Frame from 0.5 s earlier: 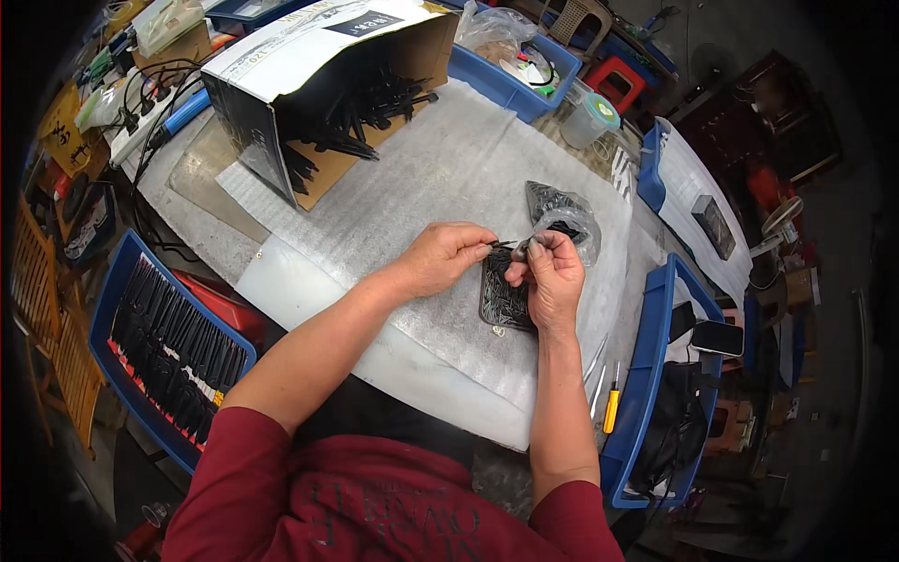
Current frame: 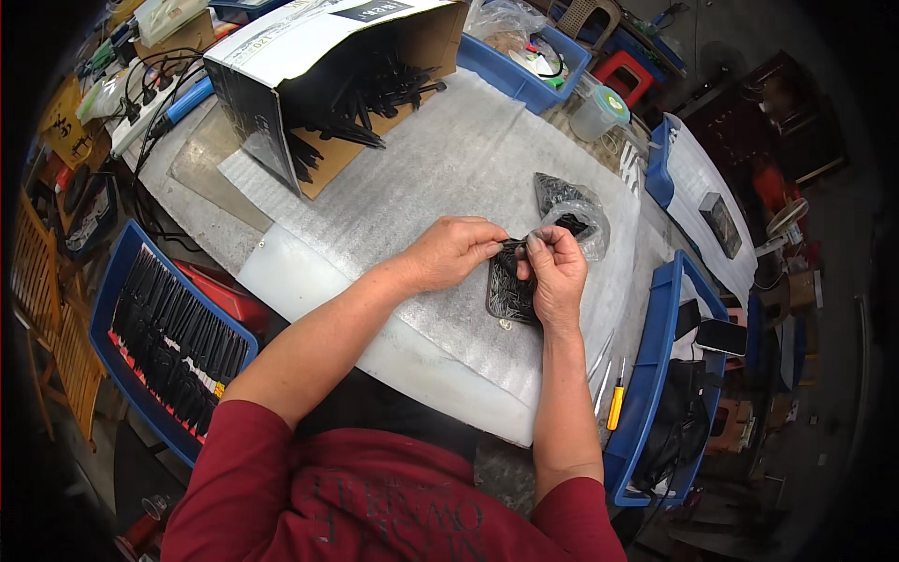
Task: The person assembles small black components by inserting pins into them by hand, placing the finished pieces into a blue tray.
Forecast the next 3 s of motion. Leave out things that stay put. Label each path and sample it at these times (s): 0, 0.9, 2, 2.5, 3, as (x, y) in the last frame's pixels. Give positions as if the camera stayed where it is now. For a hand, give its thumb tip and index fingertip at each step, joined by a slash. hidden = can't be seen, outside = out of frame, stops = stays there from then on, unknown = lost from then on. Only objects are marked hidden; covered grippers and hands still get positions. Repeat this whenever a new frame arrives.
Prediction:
right hand: (533, 236)/(533, 234) (521, 247)/(523, 245) (521, 248)/(522, 249) stops

